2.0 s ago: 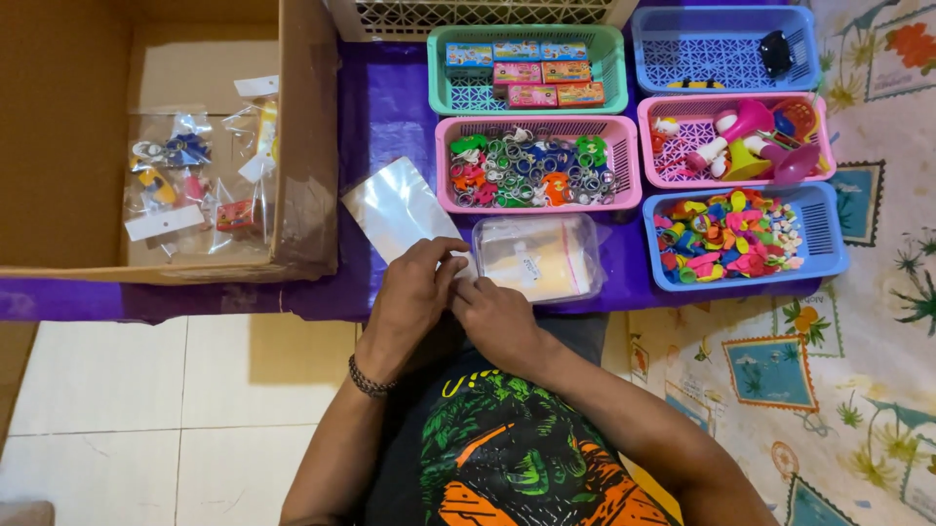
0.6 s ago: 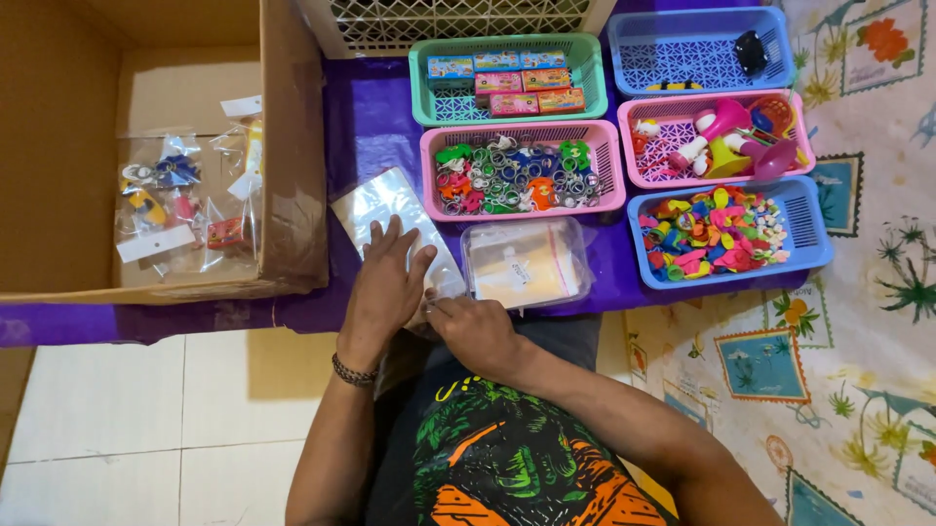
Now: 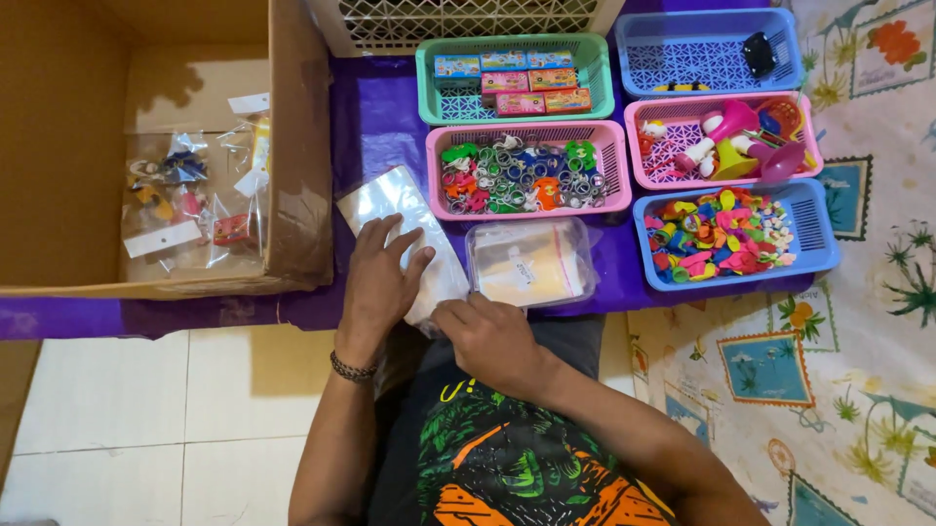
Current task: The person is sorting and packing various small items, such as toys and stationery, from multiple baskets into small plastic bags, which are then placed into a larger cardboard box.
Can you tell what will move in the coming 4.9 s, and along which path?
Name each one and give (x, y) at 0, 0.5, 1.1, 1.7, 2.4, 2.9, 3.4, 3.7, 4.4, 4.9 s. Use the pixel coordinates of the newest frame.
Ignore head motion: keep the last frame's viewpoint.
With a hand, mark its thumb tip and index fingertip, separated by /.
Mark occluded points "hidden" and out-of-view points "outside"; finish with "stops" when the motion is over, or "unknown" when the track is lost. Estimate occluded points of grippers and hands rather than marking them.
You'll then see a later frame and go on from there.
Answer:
long clear plastic bag: (405, 245) (409, 254) (514, 343) (520, 338) (526, 328) (524, 268) (546, 269) (535, 272) (552, 321) (562, 329)
left hand: (432, 246)/(419, 230) (444, 279)/(436, 240) (437, 313)/(503, 274) (533, 332)/(532, 328) (541, 327)/(532, 319) (498, 253)/(505, 253) (486, 279)/(495, 295) (484, 295)/(527, 263) (494, 347)/(487, 270) (554, 343)/(558, 326)
right hand: (450, 321)/(438, 317) (438, 324)/(431, 322) (569, 257)/(590, 229) (569, 250)/(576, 239) (549, 255)/(562, 260) (528, 333)/(532, 289) (590, 292)/(585, 282) (616, 332)/(603, 340) (620, 292)/(631, 305) (605, 299)/(610, 301)

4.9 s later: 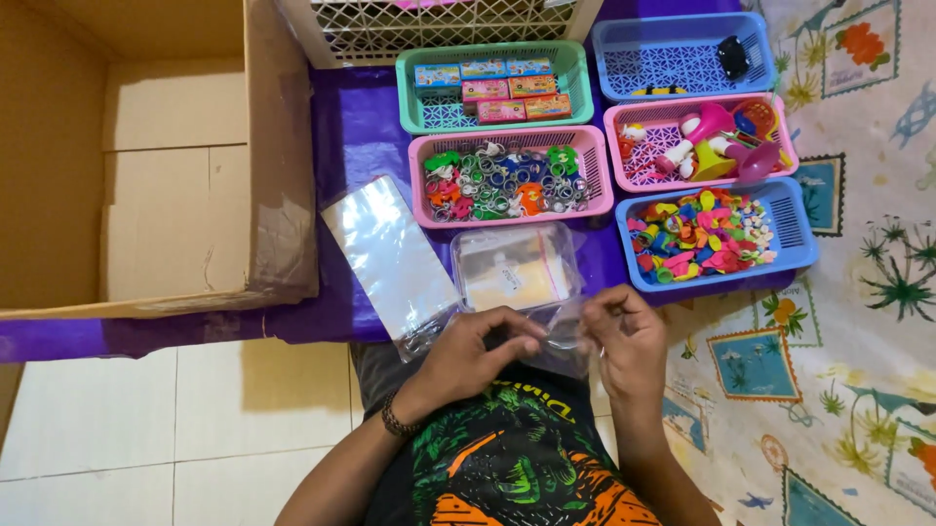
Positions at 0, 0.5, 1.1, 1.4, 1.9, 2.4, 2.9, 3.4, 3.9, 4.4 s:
long clear plastic bag: (548, 336) (508, 332) (516, 331) (520, 330) (540, 318) (591, 290) (602, 267) (599, 260) stops
yellow toy skateboard: (660, 91) (660, 91) (660, 91) (660, 91) (660, 91) (660, 91) (660, 91) (648, 89) (678, 37) (697, 190)
left hand: (540, 351)/(543, 334) (512, 314)/(491, 307) (507, 310)/(496, 284) (510, 309)/(502, 283) (539, 298)/(538, 277) (626, 250)/(622, 246) (610, 273)/(604, 269) (605, 273)/(602, 270) (608, 273)/(603, 270) (597, 269)/(594, 268)
right hand: (590, 305)/(595, 306) (512, 350)/(514, 317) (516, 349)/(537, 337) (505, 365)/(516, 319) (537, 327)/(546, 308) (609, 274)/(604, 277) (711, 54)/(703, 48) (672, 92)/(663, 84) (689, 48)/(694, 48) (700, 206)/(707, 181)

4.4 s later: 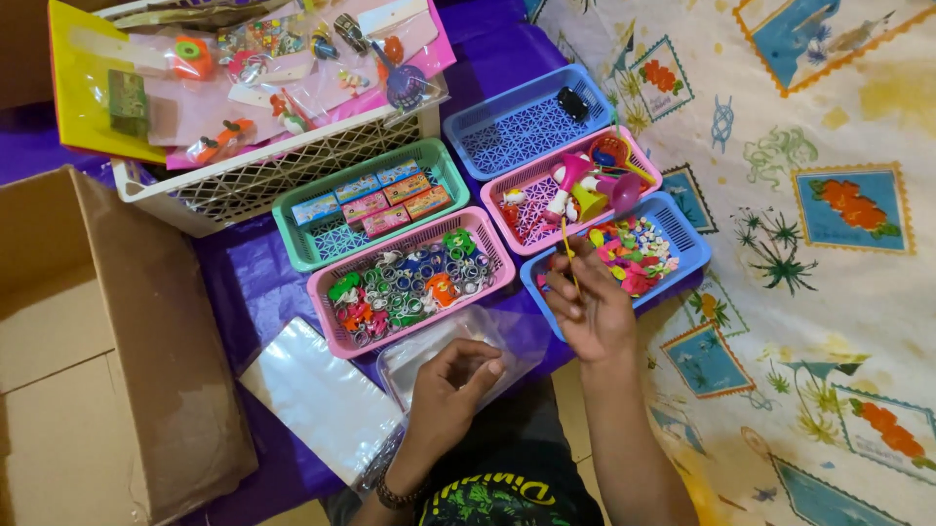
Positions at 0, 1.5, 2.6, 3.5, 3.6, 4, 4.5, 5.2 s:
long clear plastic bag: (497, 351) (471, 380) (487, 365) (484, 365) (485, 365) (479, 372) (489, 380) (498, 411)
yellow toy skateboard: (567, 251) (567, 306) (555, 321) (538, 320) (544, 312) (545, 315) (578, 342) (608, 414)
left hand: (501, 362)/(501, 358) (491, 380)/(481, 366) (485, 369)/(485, 369) (484, 369)/(478, 359) (485, 370)/(476, 361) (493, 378)/(477, 363) (495, 387)/(486, 374) (487, 411)/(483, 408)
right hand: (574, 267)/(573, 241) (575, 299)/(574, 277) (559, 322)/(574, 299) (542, 317)/(553, 284) (553, 308)/(563, 278) (554, 314)/(567, 293) (580, 340)/(602, 327) (624, 435)/(646, 406)

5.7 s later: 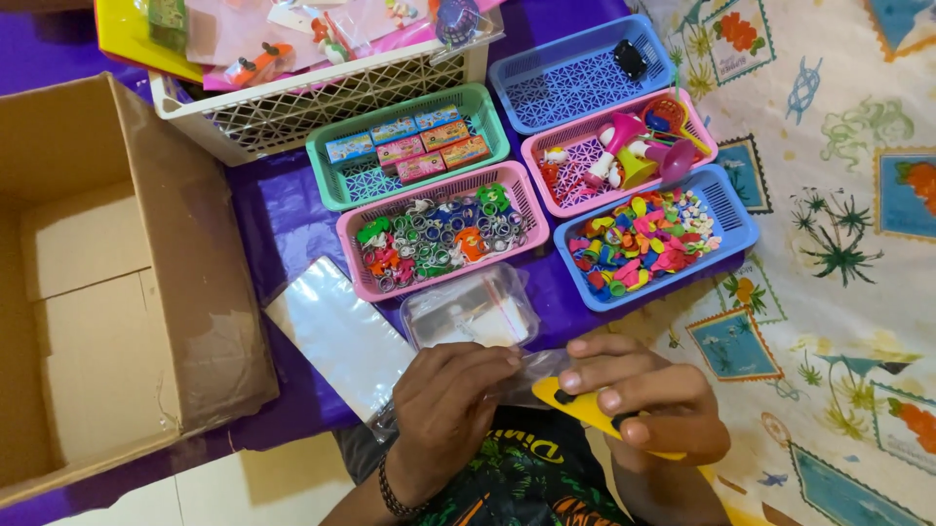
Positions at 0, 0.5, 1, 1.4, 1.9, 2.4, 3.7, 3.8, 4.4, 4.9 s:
long clear plastic bag: (526, 377) (523, 376) (519, 370) (513, 371) (497, 360) (489, 352) (492, 348) (493, 343) (500, 351) (486, 343)
yellow toy skateboard: (603, 416) (553, 324) (514, 351) (503, 364) (490, 375) (487, 369) (488, 360) (488, 355) (498, 374) (461, 368)
left hand: (502, 368)/(512, 363) (492, 356)/(521, 347) (495, 351)/(521, 327) (482, 337)/(507, 322) (488, 384)/(506, 320) (455, 318)/(482, 296) (471, 316)/(488, 295) (468, 317)/(482, 287) (450, 317)/(464, 297) (467, 325)/(459, 302)
right hand: (621, 422)/(624, 423) (558, 321)/(595, 276) (528, 315)/(546, 308) (542, 312)/(516, 308) (532, 359)/(543, 353) (521, 322)/(521, 282) (519, 297)/(521, 292) (522, 300)/(524, 294) (548, 291)/(541, 297) (563, 313)/(534, 293)

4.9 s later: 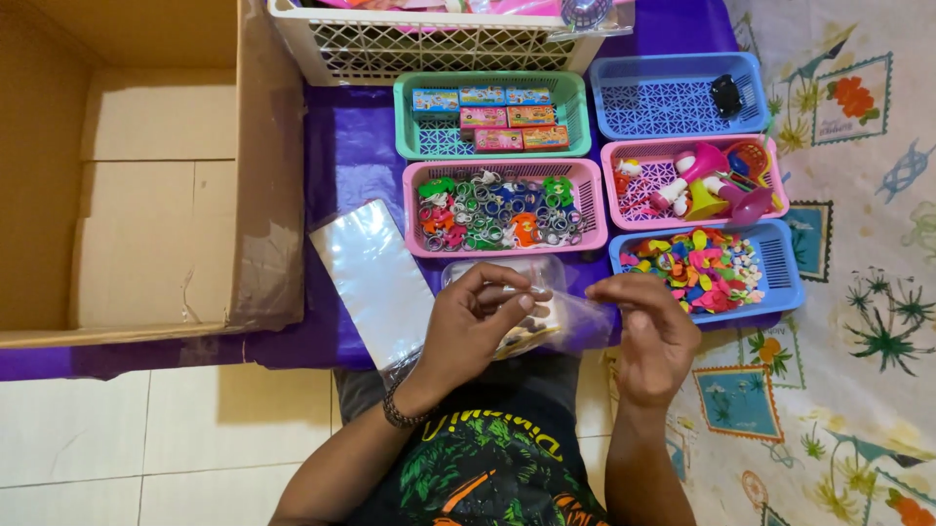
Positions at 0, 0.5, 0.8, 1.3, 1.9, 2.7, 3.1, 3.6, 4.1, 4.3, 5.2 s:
long clear plastic bag: (556, 321) (515, 317) (487, 313) (396, 329) outside (264, 270) (218, 282) (90, 251) hidden hidden hidden
yellow toy skateboard: (524, 339) (511, 333) (485, 330) (396, 343) (59, 210) hidden hidden (98, 250) hidden hidden hidden
pack of small plastic bags: (505, 297) (505, 297) (505, 297) (505, 297) (505, 297) (505, 297) (505, 297) (505, 297) (485, 298) (509, 295) (513, 299)
left hand: (535, 300)/(530, 276) (521, 327)/(493, 246) (484, 312)/(470, 294) (388, 318)/(377, 302) outside (15, 262)/outside (15, 261)/outside (85, 267)/(59, 238) (441, 300)/(440, 282) (480, 303)/(475, 278) (493, 301)/(500, 305)
right hand: (639, 314)/(609, 288) (532, 308)/(538, 303) (500, 313)/(502, 298) (408, 317)/(411, 309) (33, 190)/(44, 182) (251, 272)/(211, 267) (167, 269)/(168, 267) (159, 282)/(126, 266) (529, 289)/(525, 282) (573, 299)/(579, 282) (556, 292)/(564, 276)

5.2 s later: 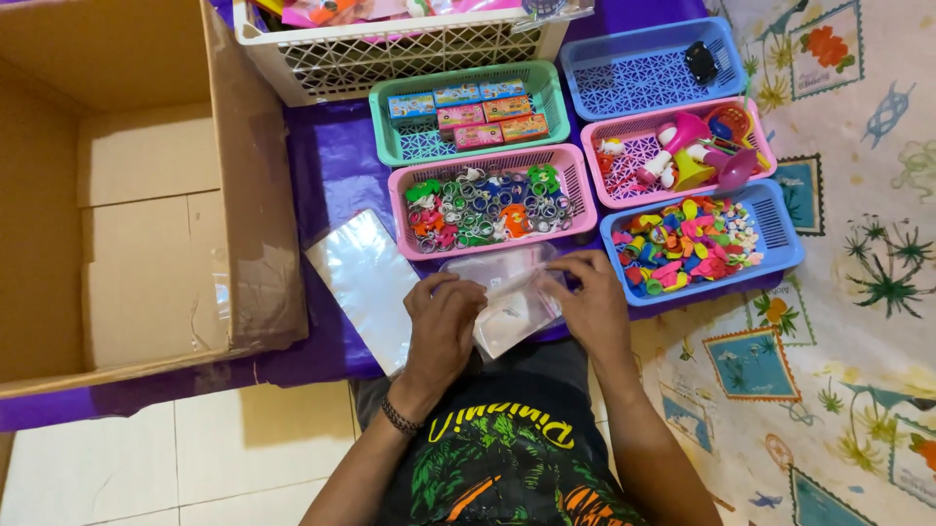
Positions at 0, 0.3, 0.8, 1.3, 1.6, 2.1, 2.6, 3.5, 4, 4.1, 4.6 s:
small clear plastic bag: hidden hidden hidden hidden hidden hidden (522, 279) (539, 286) (547, 307) (542, 312) (537, 313)
left hand: (478, 302)/(484, 305) (483, 318)/(491, 319) (477, 300)/(482, 282) (474, 301)/(485, 280) (482, 305)/(488, 280) (480, 300)/(491, 281) (503, 291)/(506, 263) (528, 315)/(520, 258) (458, 304)/(519, 279) (532, 329)/(521, 288) (511, 308)/(512, 305)
right hand: (541, 285)/(547, 269) (553, 293)/(567, 281) (539, 284)/(545, 281) (536, 283)/(536, 275) (533, 282)/(533, 275) (530, 286)/(541, 271) (529, 288)/(530, 284) (575, 281)/(571, 281) (597, 280)/(612, 262) (588, 283)/(602, 265) (575, 299)/(591, 273)

